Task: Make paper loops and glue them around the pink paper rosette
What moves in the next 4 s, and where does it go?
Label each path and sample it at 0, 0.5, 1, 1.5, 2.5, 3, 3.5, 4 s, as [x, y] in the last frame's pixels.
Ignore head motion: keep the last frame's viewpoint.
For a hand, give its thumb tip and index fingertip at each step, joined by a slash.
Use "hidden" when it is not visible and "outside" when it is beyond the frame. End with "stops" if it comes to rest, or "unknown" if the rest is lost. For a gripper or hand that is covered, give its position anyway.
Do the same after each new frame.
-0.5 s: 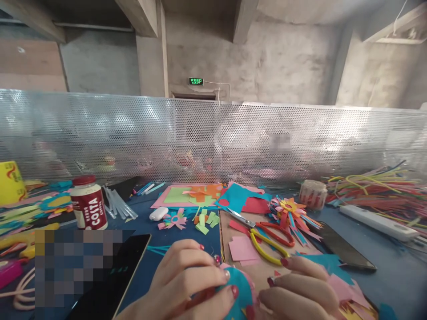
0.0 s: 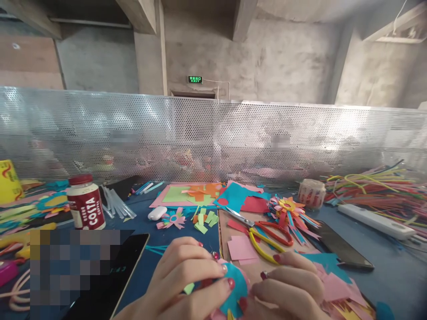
pink paper rosette with blue center and yellow loops: [233, 287] [232, 288] [231, 281] [214, 240] [218, 240] [220, 242] [219, 248] [219, 251]
left hand: [213, 293]/[227, 288] [213, 292]/[225, 287] [210, 277]/[228, 273] [208, 237]/[210, 231] [216, 224]/[216, 220] [216, 228]/[218, 225] [213, 232]/[214, 230] [212, 235]/[214, 230]
right hand: [257, 281]/[247, 299] [245, 298]/[235, 301] [251, 290]/[237, 290] [235, 239]/[233, 227] [222, 215]/[219, 214] [229, 226]/[225, 225] [227, 232]/[224, 230] [227, 232]/[223, 231]

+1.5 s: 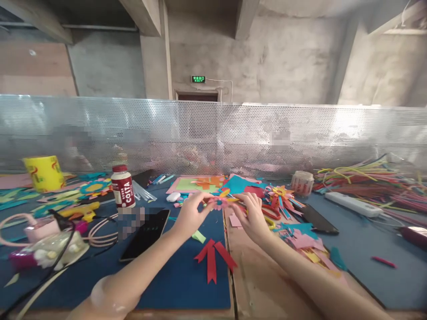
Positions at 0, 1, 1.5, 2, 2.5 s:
pink paper rosette with blue center and yellow loops: [220, 201] [222, 203] [223, 206] [222, 211] [222, 213]
right hand: [233, 205]/[232, 199] [224, 193]/[222, 193] [230, 201]/[227, 202] [228, 205]/[226, 206] [228, 206]/[226, 206]

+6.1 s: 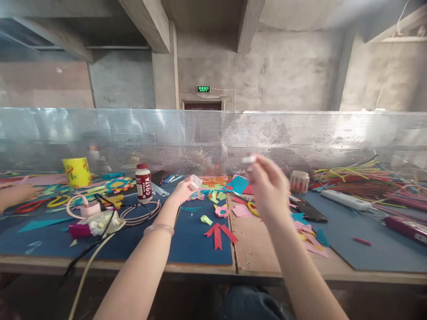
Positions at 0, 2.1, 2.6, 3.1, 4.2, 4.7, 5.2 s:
white earbud case: [195, 182] [210, 188] [209, 188] hidden [210, 191] hidden hidden
left hand: [193, 175]/[196, 174] [208, 183]/[211, 184] [208, 183]/[211, 184] unknown

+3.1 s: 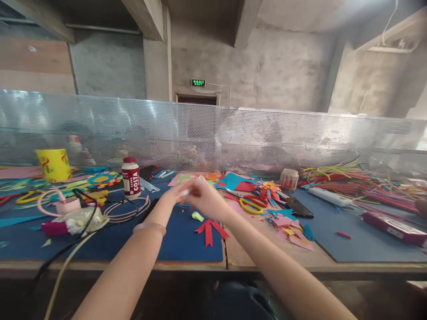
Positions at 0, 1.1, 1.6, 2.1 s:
right hand: [179, 200]/[178, 195] [213, 182]/[211, 178] [232, 175]/[231, 175] [246, 184]/[246, 183]

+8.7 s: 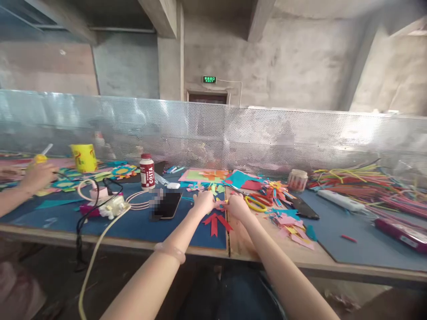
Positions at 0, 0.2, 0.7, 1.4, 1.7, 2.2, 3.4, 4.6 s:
pink paper rosette with blue center and yellow loops: [221, 204] [222, 199] [223, 196] [223, 196] [221, 195] [222, 198] [224, 191] [213, 212]
left hand: [218, 197]/[215, 195] [218, 194]/[217, 192] [221, 194]/[222, 192] [224, 192]/[224, 192] [222, 191]/[224, 191] [223, 193]/[224, 194] [222, 191]/[223, 194] [204, 208]/[206, 206]
right hand: [224, 200]/[226, 198] [224, 196]/[226, 196] [226, 191]/[225, 195] [227, 193]/[226, 197] [227, 193]/[225, 197] [229, 193]/[229, 200] [229, 192]/[227, 198] [218, 208]/[223, 204]

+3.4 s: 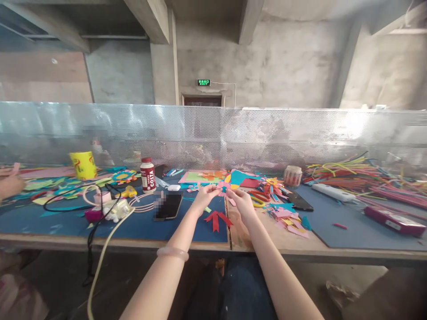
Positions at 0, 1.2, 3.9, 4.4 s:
pink paper rosette with blue center and yellow loops: [223, 189] [214, 210] stops
left hand: [222, 189]/[223, 192] [206, 207]/[207, 205] [185, 195]/[189, 194] [187, 199]/[188, 198]
right hand: [228, 190]/[227, 196] [218, 207]/[223, 202] unknown

